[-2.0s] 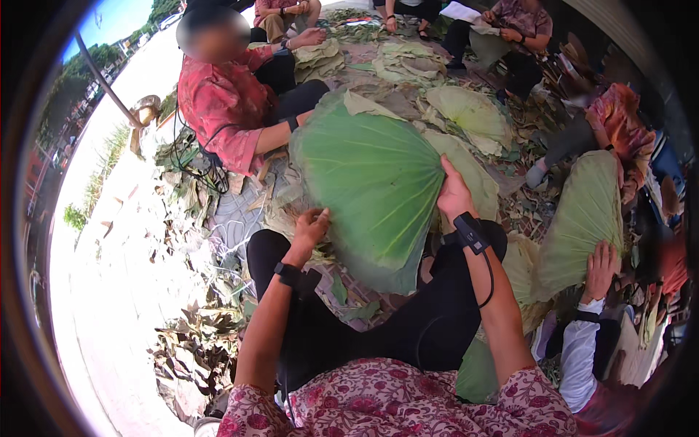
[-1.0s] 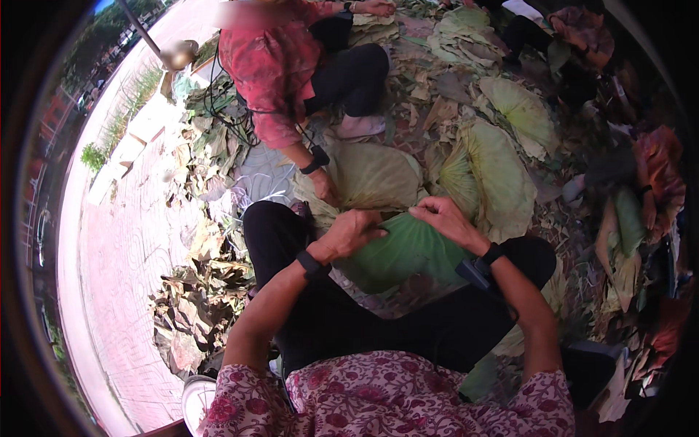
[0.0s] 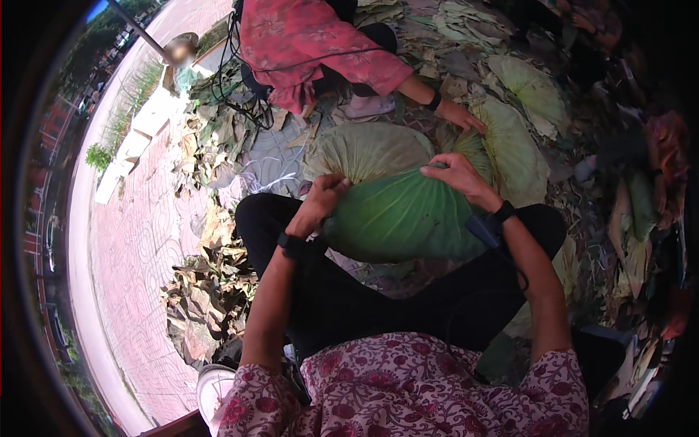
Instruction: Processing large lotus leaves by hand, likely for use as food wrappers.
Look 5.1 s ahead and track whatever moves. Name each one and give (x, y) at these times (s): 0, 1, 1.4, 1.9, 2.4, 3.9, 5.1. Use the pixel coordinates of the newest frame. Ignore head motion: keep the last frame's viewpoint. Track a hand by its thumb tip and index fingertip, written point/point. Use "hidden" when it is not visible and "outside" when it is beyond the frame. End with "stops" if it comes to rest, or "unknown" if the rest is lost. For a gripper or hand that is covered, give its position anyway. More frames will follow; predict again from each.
large green lotus leaf: (400, 216) (400, 209) (377, 208) (382, 205) (371, 202) (372, 209) (375, 217)
left hand: (351, 182)/(351, 190) (342, 176)/(339, 187) (355, 177)/(353, 177) (362, 195)/(361, 188) (359, 194)/(357, 188) (349, 191)/(342, 191) (351, 184)/(348, 183)
right hand: (425, 170)/(430, 175) (419, 162)/(421, 164) (384, 165)/(386, 163) (371, 189)/(371, 184) (374, 187)/(376, 182) (373, 184)/(378, 184) (386, 189)/(388, 190)

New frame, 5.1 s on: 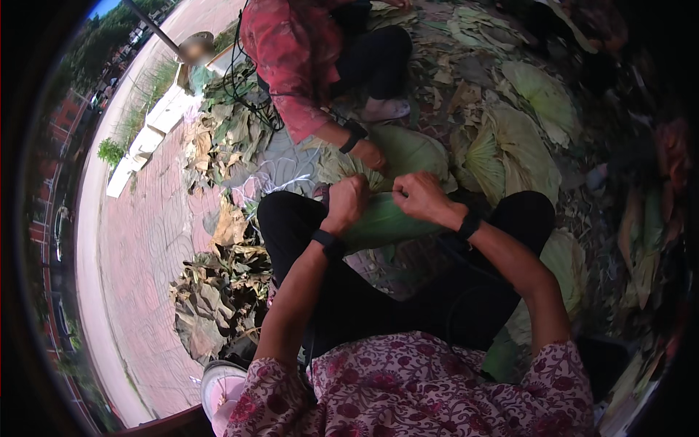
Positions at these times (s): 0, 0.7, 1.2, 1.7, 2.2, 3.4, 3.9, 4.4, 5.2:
large green lotus leaf: (388, 221) (389, 213) (399, 205) (392, 202) (387, 212) (390, 209) (396, 206) (401, 215) (388, 216)
left hand: (366, 187)/(362, 187) (357, 191)/(354, 189) (368, 193)/(365, 183) (359, 178)/(359, 183) (380, 194)/(379, 198) (377, 194)/(376, 196) (373, 190)/(367, 192) (396, 218)/(388, 203) (380, 209)/(377, 202)
right hand: (400, 194)/(402, 194) (408, 183)/(410, 183) (418, 178)/(421, 176) (415, 194)/(420, 192) (399, 205)/(403, 201) (413, 166)/(417, 168) (449, 141)/(448, 145) (399, 169)/(399, 173) (461, 145)/(466, 129)

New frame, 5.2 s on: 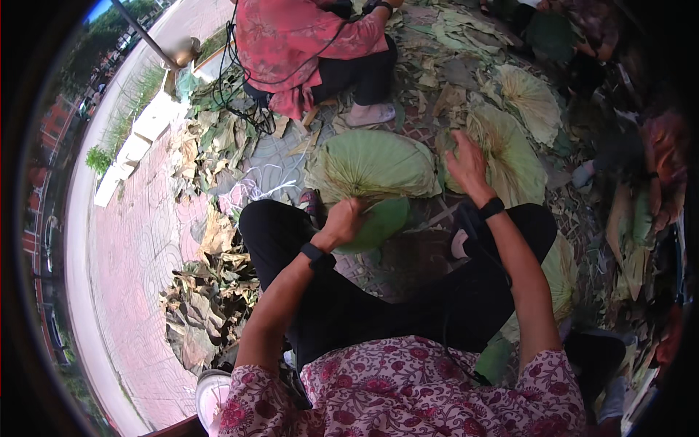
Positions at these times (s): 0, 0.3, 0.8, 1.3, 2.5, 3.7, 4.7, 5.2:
large green lotus leaf: (377, 222) (381, 234) (401, 215) (374, 212) (380, 219) (386, 213) (388, 210) (376, 211)
left hand: (368, 216)/(366, 208) (381, 223)/(380, 214) (350, 208)/(349, 205) (353, 193)/(348, 190) (376, 207)/(373, 205) (378, 195)/(378, 202) (369, 206)/(365, 204) (353, 198)/(348, 189)
right hand: (448, 151)/(453, 135) (395, 222)/(393, 211) (421, 201)/(414, 193) (395, 196)/(397, 194) (375, 195)/(376, 195) (396, 177)/(394, 176) (454, 146)/(459, 136) (393, 191)/(396, 192)

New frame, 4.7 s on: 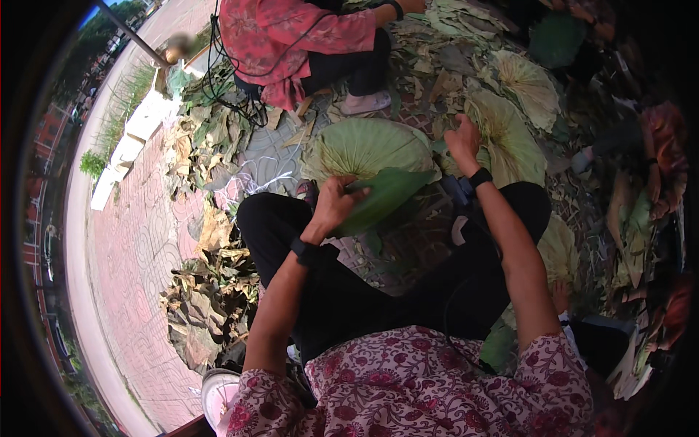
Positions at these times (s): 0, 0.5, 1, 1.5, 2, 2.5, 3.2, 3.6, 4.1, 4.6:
large green lotus leaf: (384, 197) (372, 199) (375, 208) (365, 208) (357, 204) (373, 199) (336, 185) (344, 183) (403, 127) (414, 106)
left hand: (365, 193)/(361, 191) (348, 185)/(343, 177) (366, 188)/(367, 181) (349, 174)/(351, 179) (295, 166)/(295, 173) (295, 177)/(280, 169) (317, 172)/(325, 166) (302, 161)/(309, 160) (342, 173)/(341, 188) (353, 161)/(357, 162)
right hand: (450, 130)/(455, 119) (389, 177)/(392, 178) (376, 189)/(383, 186) (375, 188)/(375, 185) (395, 182)/(397, 181) (406, 169)/(408, 169) (397, 188)/(393, 167) (391, 165)/(392, 162) (455, 115)/(454, 119) (472, 114)/(466, 111)

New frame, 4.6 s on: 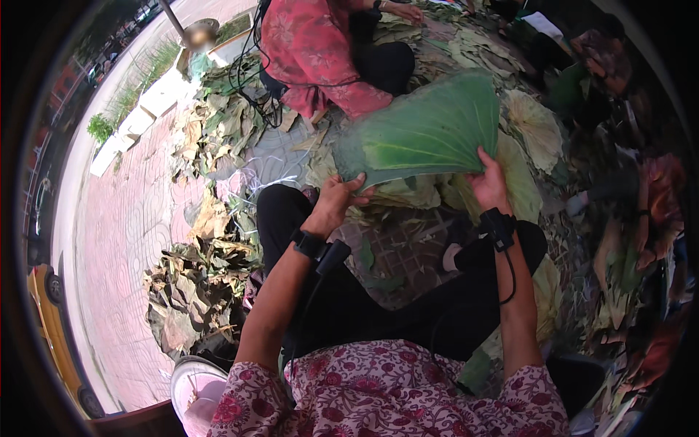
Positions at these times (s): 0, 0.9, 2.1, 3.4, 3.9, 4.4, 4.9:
large green lotus leaf: (428, 131) (451, 147) (402, 179) (400, 233) stops
left hand: (363, 174)/(366, 175) (353, 183)/(354, 187) (385, 206)/(382, 193) (383, 213)/(384, 207) (375, 201)/(371, 196) stops
right hand: (480, 147)/(475, 143) (493, 146)/(492, 145) (427, 175)/(418, 175) (395, 212)/(393, 203) (393, 203)/(393, 195) (393, 209)/(392, 201) (400, 205)/(401, 198)

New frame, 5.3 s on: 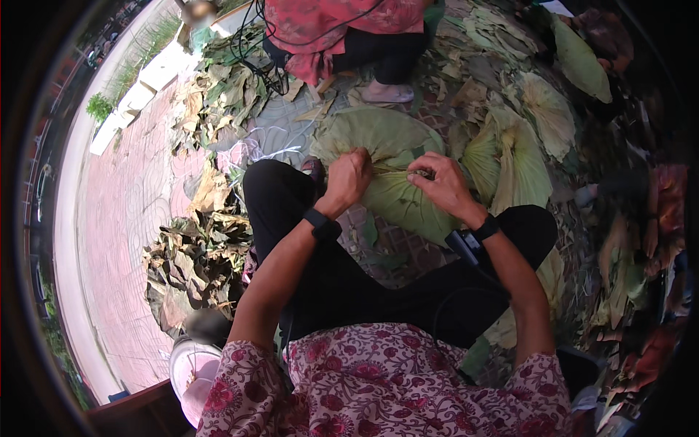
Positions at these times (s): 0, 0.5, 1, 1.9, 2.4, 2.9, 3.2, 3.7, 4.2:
large green lotus leaf: (407, 202) (417, 202) (417, 198) (418, 199) (412, 198) (419, 194) (420, 189) (447, 169) (435, 175)
left hand: (371, 166)/(367, 163) (379, 178)/(379, 172) (359, 165)/(358, 163) (368, 170)/(366, 167) (357, 162)/(356, 161) (367, 169)/(364, 167) (342, 163)/(341, 163) (316, 175)/(312, 174) (334, 190)/(326, 186)
right hand: (413, 178)/(413, 171) (419, 175)/(420, 168) (431, 165)/(432, 159) (432, 165)/(432, 158) (426, 169)/(427, 162) (438, 160)/(438, 154) (454, 151)/(454, 146) (493, 136)/(493, 131) (472, 153)/(474, 147)

